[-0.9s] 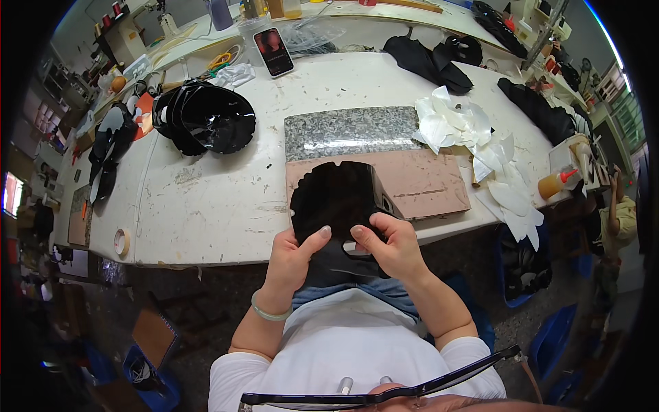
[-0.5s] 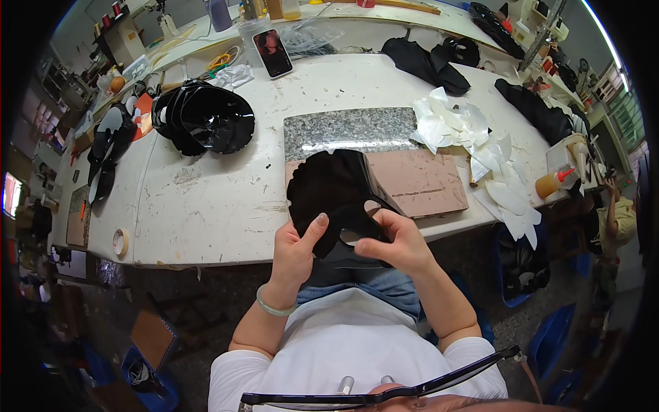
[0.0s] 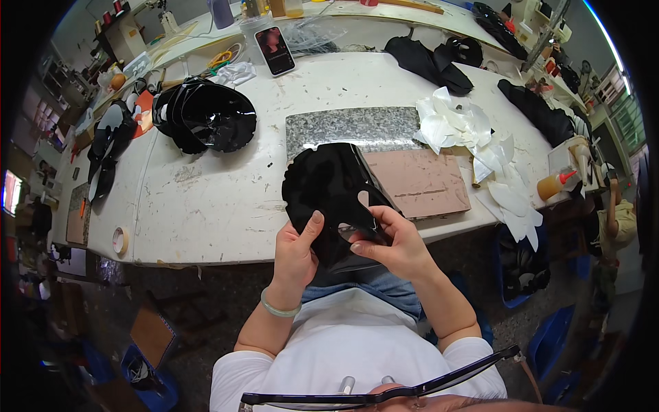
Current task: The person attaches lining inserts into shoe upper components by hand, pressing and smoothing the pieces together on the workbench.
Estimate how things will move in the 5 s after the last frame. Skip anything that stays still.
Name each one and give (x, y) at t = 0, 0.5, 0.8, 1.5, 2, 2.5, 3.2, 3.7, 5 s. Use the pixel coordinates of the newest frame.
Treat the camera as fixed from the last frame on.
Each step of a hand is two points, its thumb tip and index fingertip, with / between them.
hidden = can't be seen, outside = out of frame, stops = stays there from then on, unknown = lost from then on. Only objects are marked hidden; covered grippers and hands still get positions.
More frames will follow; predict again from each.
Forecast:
glossy black shoe upper with lining: (332, 202) (315, 189) (383, 181) (375, 184) (355, 157) (338, 170) (367, 175) (370, 172) (348, 181)
left hand: (318, 216)/(326, 207) (290, 201)/(302, 193) (343, 211)/(353, 193) (334, 191)/(309, 161) (329, 200)/(310, 160) (324, 200)/(331, 170) (334, 182)/(336, 175) (333, 180)/(338, 173) (302, 210)/(297, 161)
right hand: (355, 249)/(356, 219) (367, 237)/(369, 194) (412, 172)/(416, 143) (346, 207)/(357, 194) (338, 179)/(334, 165) (339, 213)/(331, 203) (345, 227)/(340, 217) (350, 208)/(349, 197) (336, 215)/(340, 205)

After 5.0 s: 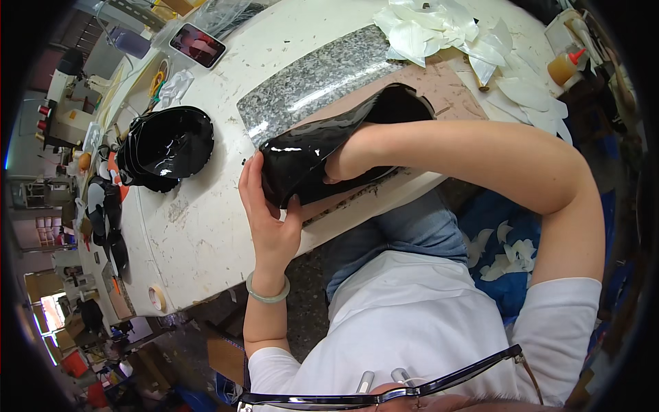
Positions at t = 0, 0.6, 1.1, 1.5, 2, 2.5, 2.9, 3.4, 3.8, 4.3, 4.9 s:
glossy black shoe upper with lining: (329, 144) (336, 150) (341, 151) (357, 124) (369, 121) (358, 126) (304, 124) (315, 187) (309, 198) (310, 139) (339, 80)
left hand: (292, 200)/(258, 154) (288, 196)/(268, 150) (280, 181)/(266, 147) (283, 127)/(278, 117) (297, 109)/(292, 113) (327, 195)/(335, 173) (300, 181)/(296, 167) (310, 237)/(305, 218) (281, 203)/(285, 179) (312, 180)/(312, 139) (320, 85)/(325, 82)
right hand: (333, 188)/(335, 171) (336, 181)/(332, 157) (340, 174)/(326, 151) (351, 165)/(342, 137) (356, 223)/(323, 170) (382, 202)/(355, 168) (398, 195)/(394, 155) (335, 241)/(331, 224) (350, 229)/(341, 178) (360, 131)/(349, 125) (391, 53)/(374, 61)

